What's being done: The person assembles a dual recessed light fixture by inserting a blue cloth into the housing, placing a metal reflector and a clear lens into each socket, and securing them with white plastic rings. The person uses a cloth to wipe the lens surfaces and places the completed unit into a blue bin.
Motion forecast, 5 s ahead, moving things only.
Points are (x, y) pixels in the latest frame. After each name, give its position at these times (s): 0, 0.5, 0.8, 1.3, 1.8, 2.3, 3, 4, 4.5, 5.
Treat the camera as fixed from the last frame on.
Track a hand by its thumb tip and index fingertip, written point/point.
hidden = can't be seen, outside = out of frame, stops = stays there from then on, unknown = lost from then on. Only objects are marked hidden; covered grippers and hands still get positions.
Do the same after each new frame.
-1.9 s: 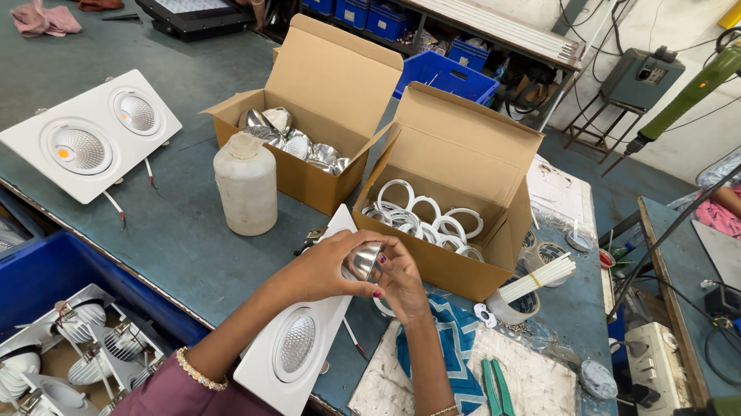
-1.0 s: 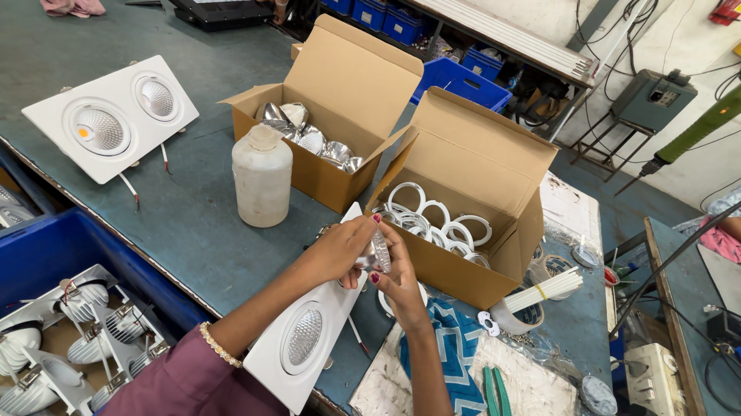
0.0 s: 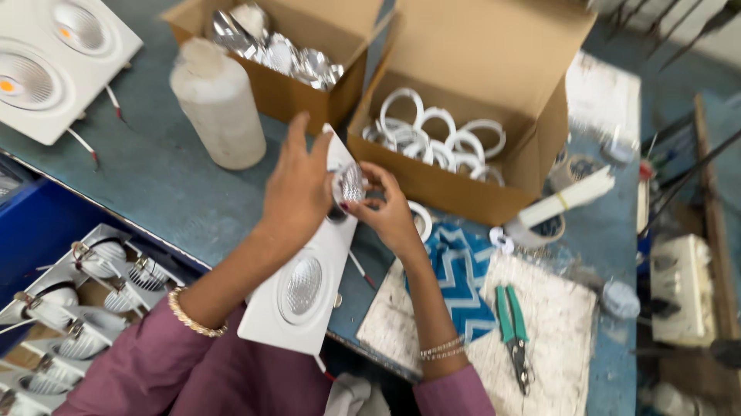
white dual recessed light fixture: (313, 245) (296, 234) (283, 226) (284, 231) (284, 233) (286, 232) (288, 231) (290, 233) (294, 231) (293, 227)
silver reflector cup with clear lens: (348, 186) (332, 193) (330, 193) (335, 194) (332, 198) (334, 199) (335, 196) stops
left hand: (333, 178)/(327, 129) (309, 189)/(314, 150) (307, 183)/(318, 158) (303, 186)/(303, 170) (309, 187)/(290, 185) (304, 189)/(297, 183) (304, 188)/(296, 182) (307, 189)/(296, 184) (309, 189)/(307, 168) (316, 158)/(311, 153)
right hand: (345, 206)/(360, 166) (316, 221)/(341, 170) (305, 219)/(343, 172) (311, 213)/(351, 175) (312, 211)/(349, 183) (322, 230)/(347, 177) (316, 214)/(359, 178) (318, 222)/(347, 171) (319, 218)/(356, 175) (317, 215)/(355, 178)

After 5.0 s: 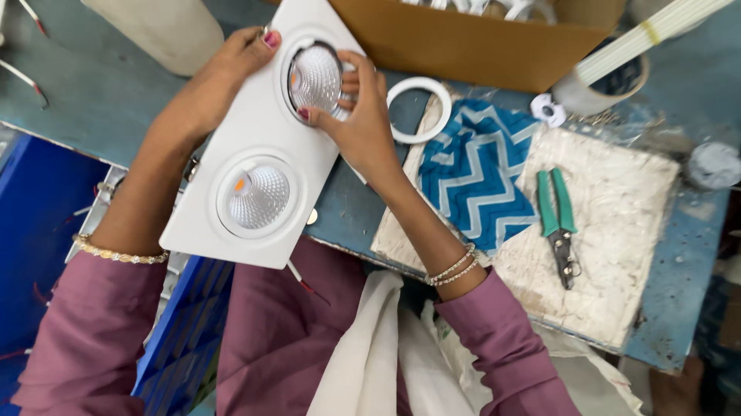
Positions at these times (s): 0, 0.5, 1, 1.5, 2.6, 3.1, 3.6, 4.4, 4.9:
white dual recessed light fixture: (276, 136) (288, 140) (296, 140) (291, 138) (272, 123) hidden hidden (292, 139) (305, 137)
silver reflector cup with clear lens: (315, 81) (325, 84) (324, 84) (319, 82) (301, 87) (302, 94) (300, 85) (319, 83) (325, 79)
left hand: (273, 35)/(274, 30) (288, 48)/(301, 58) (298, 56)/(313, 49) (290, 52)/(303, 55) (282, 59)/(297, 54) unknown
right hand: (303, 116)/(340, 56) (337, 89)/(347, 63) (311, 111)/(328, 46) (306, 106)/(335, 55) (290, 119)/(317, 64) (293, 98)/(297, 62) (289, 116)/(317, 70) (333, 94)/(337, 55) outside

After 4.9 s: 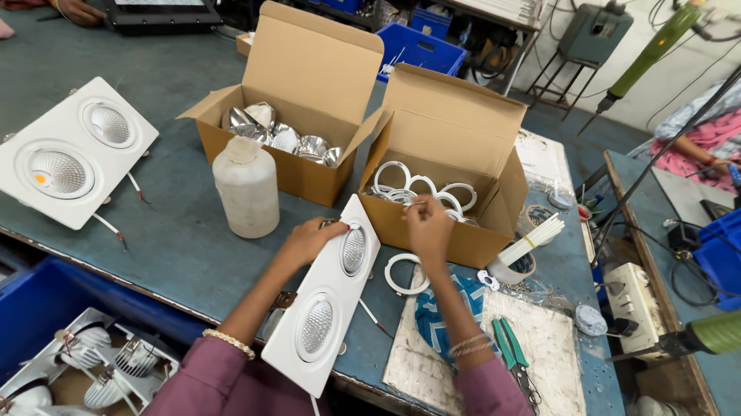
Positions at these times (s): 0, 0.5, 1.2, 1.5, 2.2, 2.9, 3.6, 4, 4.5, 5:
white plastic ring: hidden (451, 193) (404, 304) (392, 338) (380, 244) (367, 245) (361, 246) stops
right hand: (415, 204)/(411, 202) (454, 169)/(453, 175) (400, 322)/(404, 311) (390, 375)/(388, 314) (368, 265)/(388, 221) (358, 269)/(375, 222) (354, 274)/(371, 223) (352, 271)/(369, 222) stops

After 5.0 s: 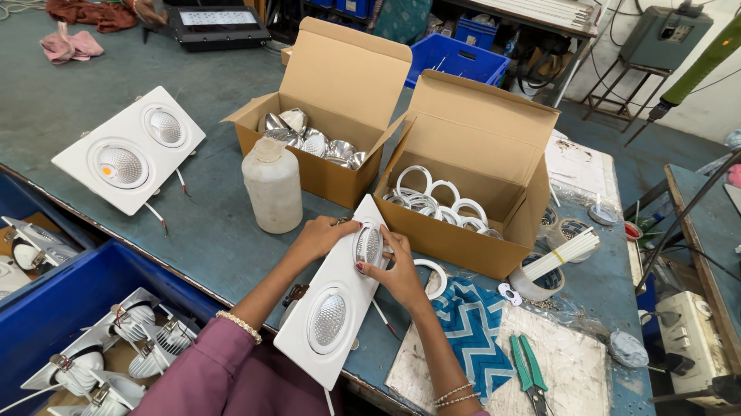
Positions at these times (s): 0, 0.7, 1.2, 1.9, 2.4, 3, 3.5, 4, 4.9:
white dual recessed light fixture: (343, 283) (344, 284) (347, 283) (348, 284) (352, 286) (356, 287) (353, 289) (334, 284) (309, 285)
silver reflector cup with clear lens: (369, 246) (370, 248) (370, 244) (372, 243) (372, 247) (377, 248) (374, 248) (368, 254) (357, 259)
white plastic ring: (426, 280) (426, 280) (426, 280) (426, 280) (426, 280) (426, 280) (426, 280) (426, 280) (482, 205)
white plastic ring: (370, 247) (371, 249) (371, 245) (373, 244) (372, 247) (365, 244) (362, 243) (368, 254) (357, 259)
left hand: (356, 226)/(347, 237) (356, 225)/(350, 236) (358, 224)/(356, 233) (361, 222)/(363, 233) (345, 209)/(356, 224) (358, 223)/(362, 223) (358, 226)/(360, 230) (346, 223)/(346, 225) (348, 234)/(323, 243)
right hand: (360, 268)/(382, 228) (370, 260)/(379, 226) (361, 258)/(379, 224) (363, 257)/(381, 224) (369, 254)/(390, 217) (366, 250)/(338, 215) (366, 247)/(341, 219) (356, 257)/(347, 210) (481, 223)/(482, 217)

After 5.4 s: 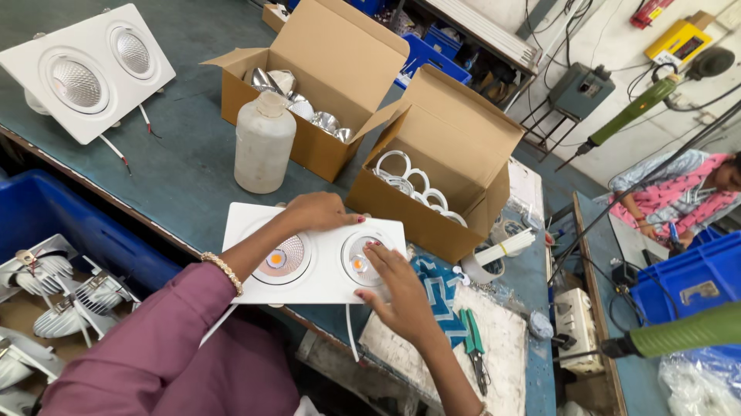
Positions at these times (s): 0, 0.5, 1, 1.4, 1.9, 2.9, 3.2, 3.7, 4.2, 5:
white dual recessed light fixture: (318, 254) (319, 243) (317, 250) (317, 250) (317, 250) (317, 250) (317, 250) (317, 250) (317, 250) (331, 229)
silver reflector cup with clear lens: (365, 258) (365, 248) (368, 252) (368, 252) (368, 252) (368, 252) (368, 252) (368, 252) (368, 252) (373, 227)
white plastic ring: (365, 258) (365, 248) (368, 252) (368, 252) (368, 252) (368, 252) (368, 252) (368, 252) (368, 252) (373, 227)
green-handled wire stripper: (475, 349) (475, 349) (475, 349) (477, 347) (499, 314) (400, 248) (410, 244) (457, 245) (385, 278) (420, 270)
left hand: (362, 222)/(331, 231) (357, 228)/(352, 213) (362, 269)/(363, 245) (360, 266)/(364, 248) (362, 270)/(364, 249) (363, 276)/(365, 250) (362, 276)/(369, 256) (340, 231)/(336, 192) (342, 236)/(340, 198) (362, 205)/(347, 204)
right hand: (362, 289)/(370, 250) (354, 271)/(364, 242) (380, 268)/(376, 257) (474, 358)/(489, 340) (493, 327)/(487, 323) (416, 273)/(416, 275) (419, 269)/(420, 277) (429, 271)/(424, 277) (398, 300)/(404, 296) (405, 277)/(407, 269)

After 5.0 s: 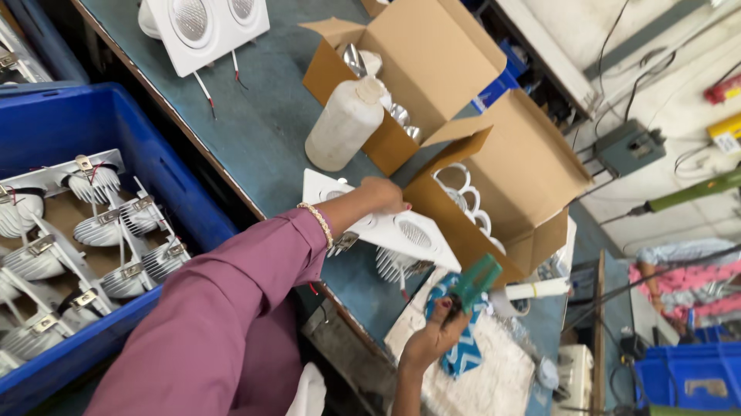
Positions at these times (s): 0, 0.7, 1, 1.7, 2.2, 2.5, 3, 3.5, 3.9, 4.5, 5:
white dual recessed light fixture: (376, 225) (389, 259) (389, 257) (390, 243) (392, 241) (392, 240) (392, 239) (391, 239) (391, 240) (389, 242) (393, 248)
silver reflector cup with clear lens: (415, 233) (419, 277) (420, 273) (424, 263) (428, 260) (430, 260) (432, 260) (430, 262) stops
white plastic ring: (415, 233) (419, 277) (420, 273) (424, 263) (428, 260) (430, 260) (432, 260) (430, 262) stops
green-handled wire stripper: (463, 296) (459, 317) (458, 318) (446, 307) (481, 317) (473, 307) (465, 289) (444, 292) (427, 327) (433, 301) (480, 364)
left hand: (411, 210)/(394, 204) (440, 266)/(425, 241) (444, 268)/(437, 260) (453, 244)/(437, 244) (455, 238)/(440, 241) (457, 240)/(447, 239) (458, 240)/(449, 236) (457, 244)/(449, 240) (458, 245)/(443, 244) (457, 247)/(444, 247) (450, 263)/(436, 241)
right hand: (447, 298)/(448, 290) (444, 321)/(430, 321) (444, 320)/(430, 320) (432, 317)/(422, 318) (441, 301)/(431, 306) (444, 294)/(434, 299) (443, 299)/(434, 301) (435, 301)/(421, 311) (407, 321)/(392, 327) (429, 306)/(420, 308) (481, 368)/(496, 376)

